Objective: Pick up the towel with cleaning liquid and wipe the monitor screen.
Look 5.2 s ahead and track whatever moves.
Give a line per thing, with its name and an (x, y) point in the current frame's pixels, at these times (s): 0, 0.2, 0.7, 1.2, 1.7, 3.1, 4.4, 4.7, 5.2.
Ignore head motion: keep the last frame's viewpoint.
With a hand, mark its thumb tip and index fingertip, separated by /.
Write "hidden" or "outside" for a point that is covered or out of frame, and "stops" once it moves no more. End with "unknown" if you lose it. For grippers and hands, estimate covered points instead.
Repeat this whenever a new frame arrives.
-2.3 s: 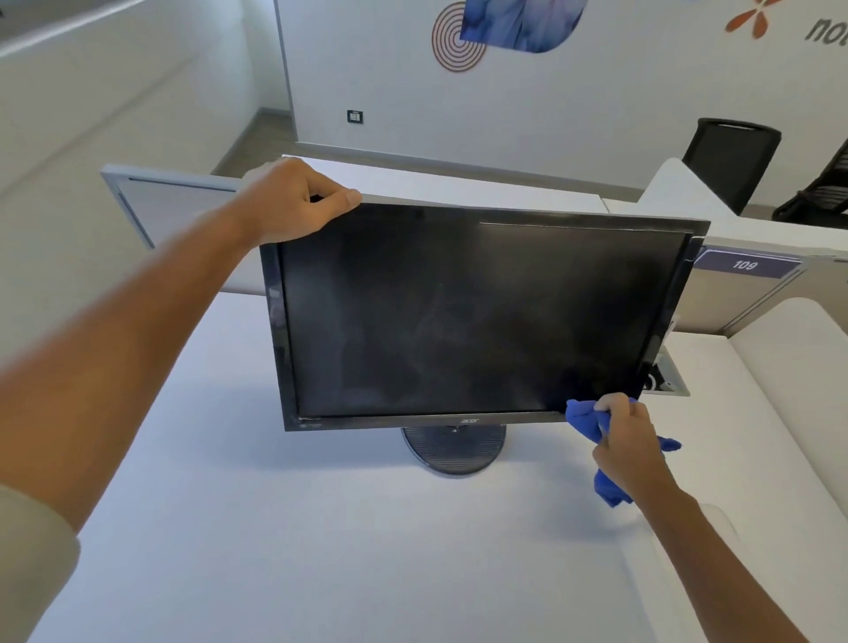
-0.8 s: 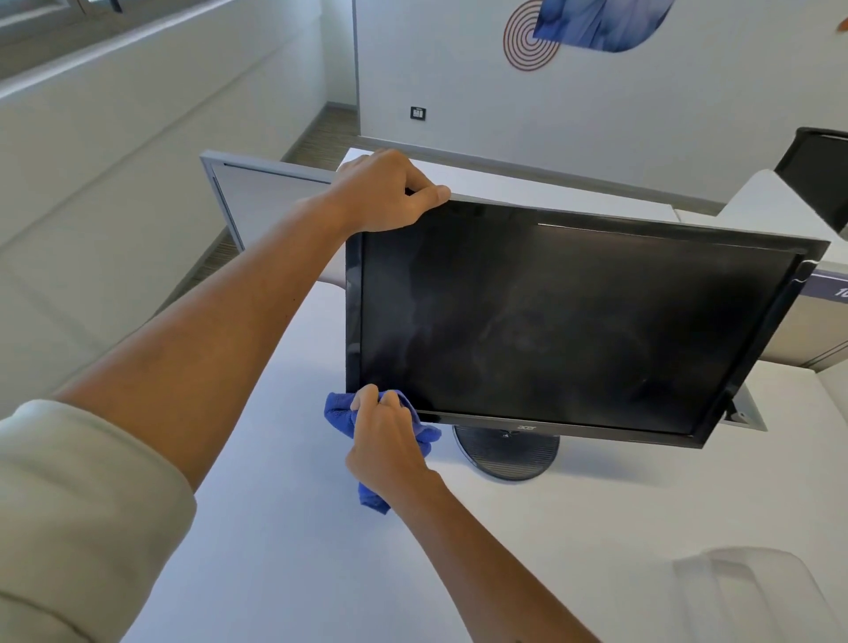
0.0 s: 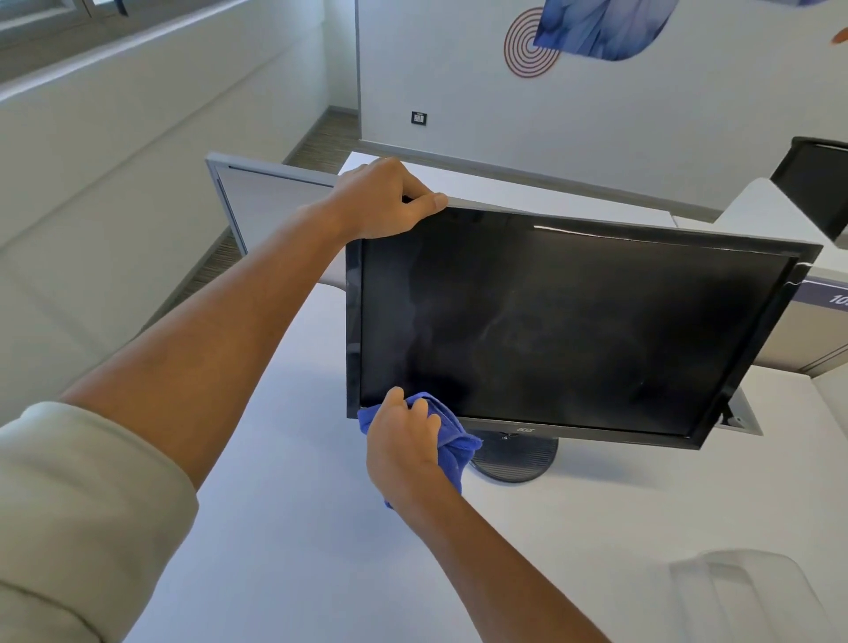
blue towel: (437, 437) (462, 441) (569, 454) (678, 471) (696, 483) (488, 455) (379, 446) (363, 453) (380, 475)
left hand: (441, 197)/(396, 223) (443, 198)/(396, 222) (450, 194)/(420, 228) (450, 192)/(436, 214) (449, 192)/(437, 211) (456, 194)/(437, 220) (450, 188)/(429, 216) (450, 189)/(435, 214) (451, 187)/(439, 219)
right hand: (382, 448)/(390, 408) (413, 449)/(423, 406) (529, 458)/(542, 416) (647, 463)/(669, 428) (690, 464)/(700, 441) (467, 446)/(463, 418) (374, 444)/(367, 416) (371, 431)/(367, 412) (393, 430)/(377, 419)

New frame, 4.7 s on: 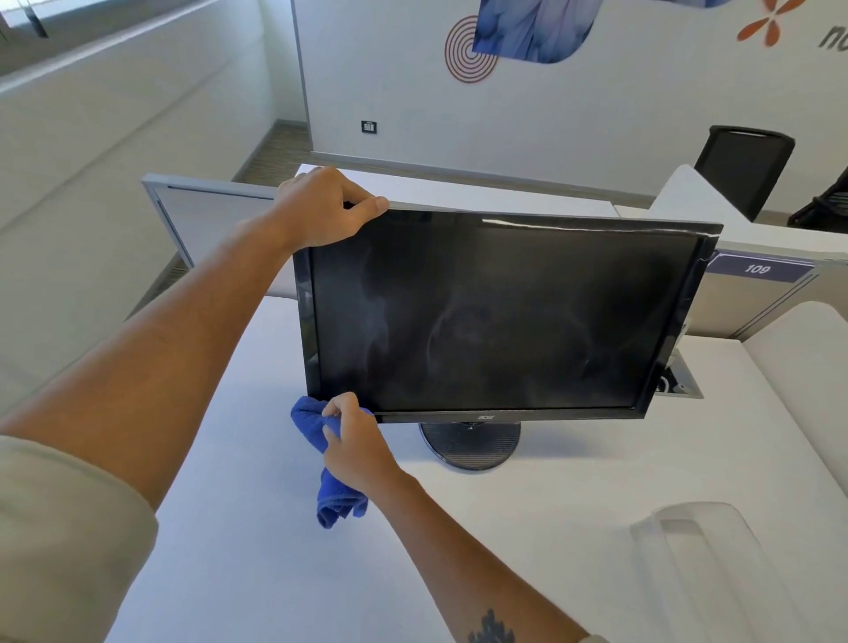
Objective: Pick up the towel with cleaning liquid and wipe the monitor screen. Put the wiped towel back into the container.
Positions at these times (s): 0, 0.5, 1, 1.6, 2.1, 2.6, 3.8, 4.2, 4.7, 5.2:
blue towel: (329, 457) (345, 476) (398, 487) (500, 482) (620, 526) (766, 568) (731, 593) (728, 591) (751, 613) (751, 613)
small white spray bottle: hidden hidden hidden hidden hidden outside outside outside outside (731, 628)
left hand: (385, 193)/(376, 218) (386, 191)/(378, 222) (382, 190)/(378, 208) (416, 420)/(361, 405) (518, 489)/(558, 478) (816, 564)/(728, 502) (725, 556)/(737, 554) (666, 563)/(621, 505) (547, 618)/(503, 539) (524, 623)/(483, 549)
right hand: (334, 436)/(329, 417) (355, 431)/(339, 423) (420, 428)/(400, 425) (528, 447)/(497, 430) (662, 504)/(625, 475) (762, 548)/(755, 507) (693, 601)/(717, 576) (724, 586)/(725, 554) outside/(683, 626) outside

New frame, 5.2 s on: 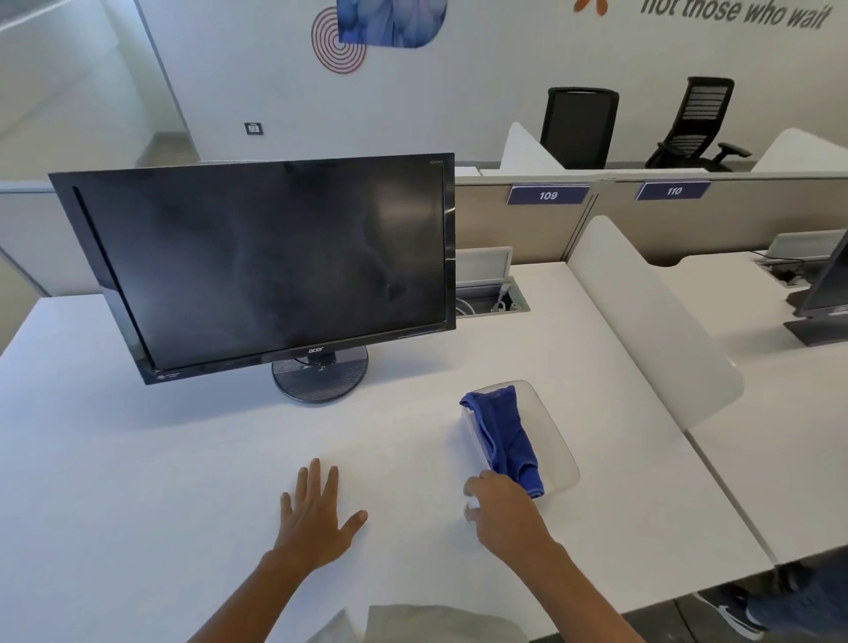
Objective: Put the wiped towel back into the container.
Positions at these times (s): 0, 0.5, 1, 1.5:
small white spray bottle: (505, 459) (518, 434) (556, 467) (553, 470)
right hand: (472, 498)/(465, 487) (520, 438)/(522, 423) (561, 471)/(557, 456) (555, 475)/(554, 455)

